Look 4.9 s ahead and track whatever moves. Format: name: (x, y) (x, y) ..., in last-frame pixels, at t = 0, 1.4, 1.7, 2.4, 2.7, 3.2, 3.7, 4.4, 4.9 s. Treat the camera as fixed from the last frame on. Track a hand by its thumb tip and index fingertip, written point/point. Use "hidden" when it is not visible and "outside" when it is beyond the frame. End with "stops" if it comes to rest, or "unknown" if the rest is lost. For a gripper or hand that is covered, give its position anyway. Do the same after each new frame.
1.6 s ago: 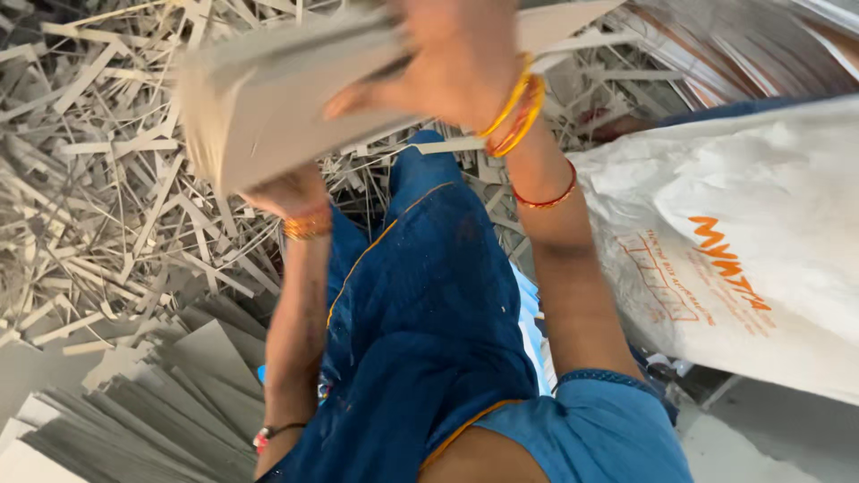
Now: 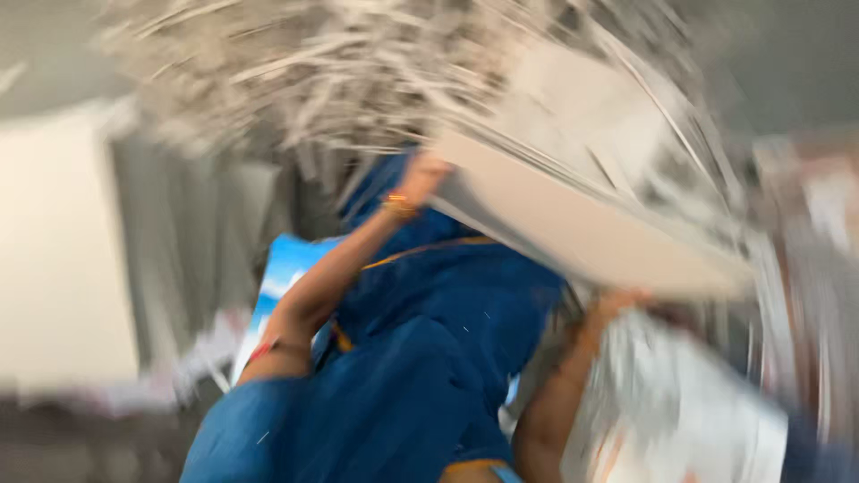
stack of grey cardboard sheets: (577, 221) (16, 323) (25, 327) stops
stack of grey cardboard sheets: (580, 114) (580, 114) (580, 114) (573, 122) (586, 118) (668, 50) (574, 133) (594, 111) outside
left hand: (456, 158)/(458, 147) (49, 366)/outside unknown
right hand: (634, 258)/(635, 259) (164, 186)/(150, 158) (433, 129)/(435, 114) (637, 138)/(669, 140) (631, 132)/(659, 147) (704, 112)/(739, 115) (592, 122)/(608, 103) (632, 110)/(665, 105) (622, 22)/(636, 13)

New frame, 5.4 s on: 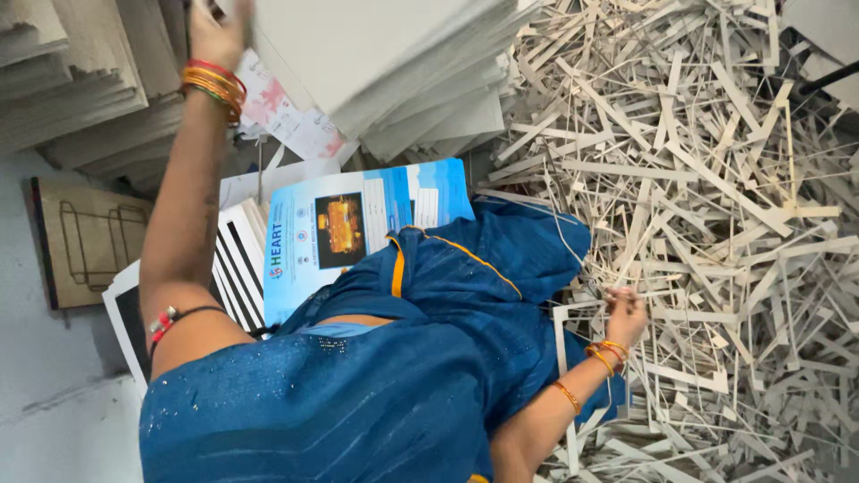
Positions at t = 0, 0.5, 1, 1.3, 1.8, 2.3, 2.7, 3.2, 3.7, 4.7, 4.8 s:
left hand: (253, 14)/outside (386, 73)/(354, 52) (599, 343)/(616, 294) (627, 370)/(622, 323) (668, 206)/(656, 175) (568, 127)/(579, 83) (494, 197)/(499, 165) (483, 230)/(482, 204) (486, 237)/(481, 217) (715, 378)/(823, 354) (775, 402)/(833, 376)
right hand: (629, 282)/(629, 282) (526, 404)/(590, 419) outside (644, 465)/outside (680, 236)/(681, 236) outside (593, 463)/outside (591, 467)/outside outside outside outside

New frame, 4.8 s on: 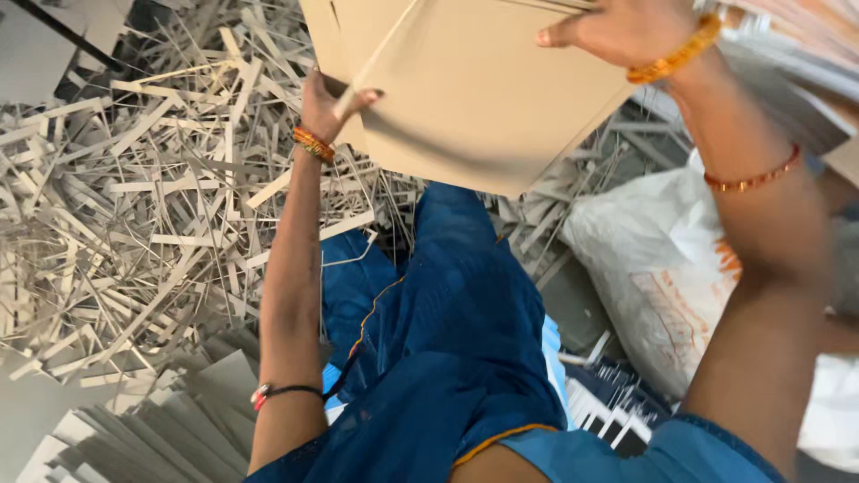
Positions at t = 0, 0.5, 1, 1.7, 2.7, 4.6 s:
stack of beige cardboard sheets: (470, 81) (491, 114) (483, 201) (579, 183) (590, 192) (525, 207)
left hand: (382, 95)/(346, 53) (489, 101)/(441, 47) (482, 230)/(471, 153) (521, 245)/(516, 200) (470, 160)/(468, 172) (325, 221)/(349, 199)
right hand: (547, 40)/(574, 15) (630, 159)/(633, 152) (537, 240)/(548, 213) (654, 212)/(635, 209) (702, 182)/(687, 187) (730, 260)/(673, 212)

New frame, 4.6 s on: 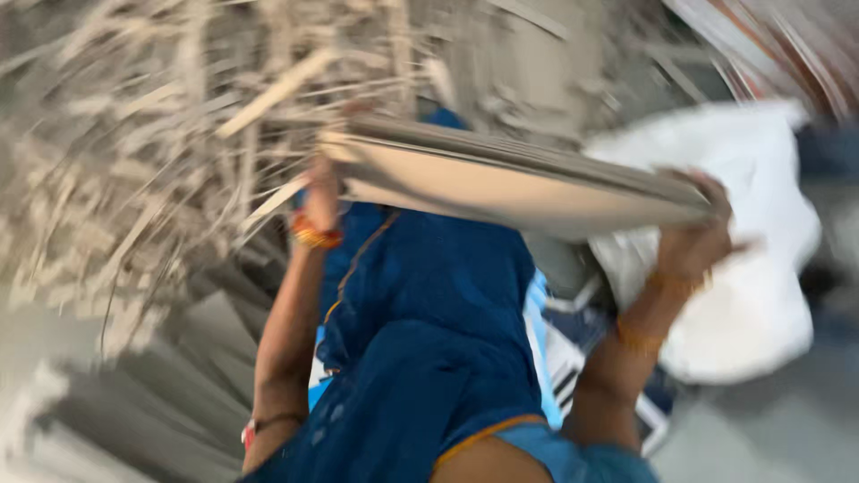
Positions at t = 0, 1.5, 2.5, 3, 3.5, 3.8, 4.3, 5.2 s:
stack of beige cardboard sheets: (517, 181) (411, 60) outside outside outside outside outside hidden
left hand: (296, 162)/(324, 135) (247, 90)/(244, 73) unknown
right hand: (750, 247)/(698, 180) (696, 49)/(711, 42) outside outside (242, 320)/(237, 315) (168, 307)/(179, 329) (208, 439)/(157, 415) (456, 114)/(466, 87)

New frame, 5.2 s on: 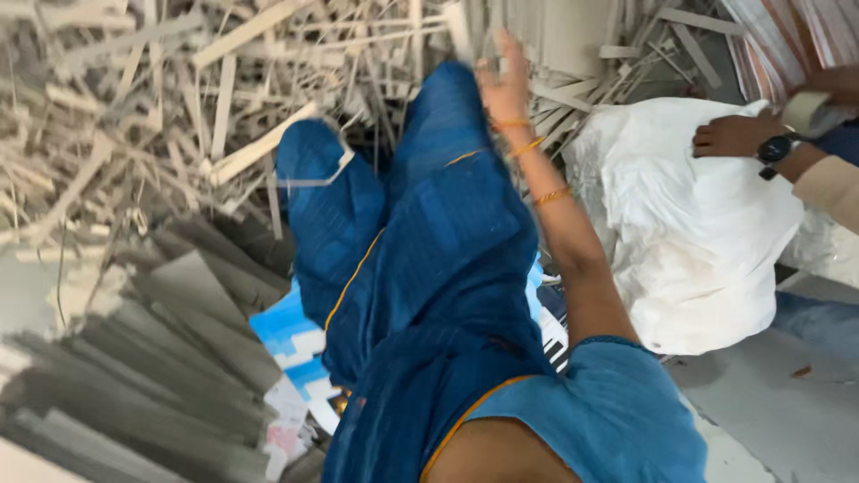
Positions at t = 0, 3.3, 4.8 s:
stack of cardboard sheets with loose edge strips: (570, 38) outside outside
left hand: (58, 318)/(7, 324) (485, 139)/(487, 134) outside
right hand: (471, 67)/(485, 35) outside (653, 23)/outside

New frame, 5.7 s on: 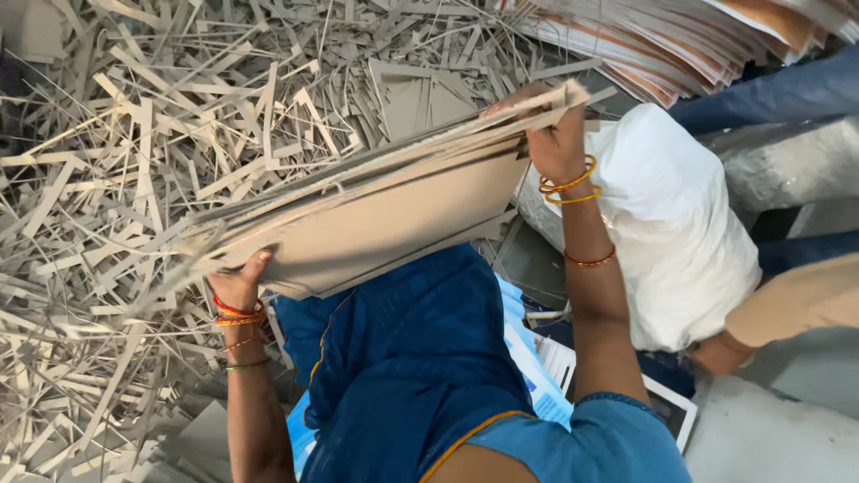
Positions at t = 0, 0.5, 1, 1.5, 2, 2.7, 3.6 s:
stack of cardboard sheets with loose edge strips: (383, 201) (380, 176) (346, 205) (368, 194) (373, 204) (383, 218) (381, 227)
left hand: (266, 254)/(250, 239) (295, 231)/(275, 214) (242, 261)/(228, 246) (269, 248)/(255, 241) (276, 252)/(270, 244) (275, 265)/(269, 254) (263, 284)/(240, 263)
right hand: (522, 99)/(516, 89) (373, 45)/(346, 1) (477, 191)/(484, 126) (490, 129)/(474, 95) (468, 178)/(462, 107) (545, 279)/(552, 271) (567, 178)/(563, 158)

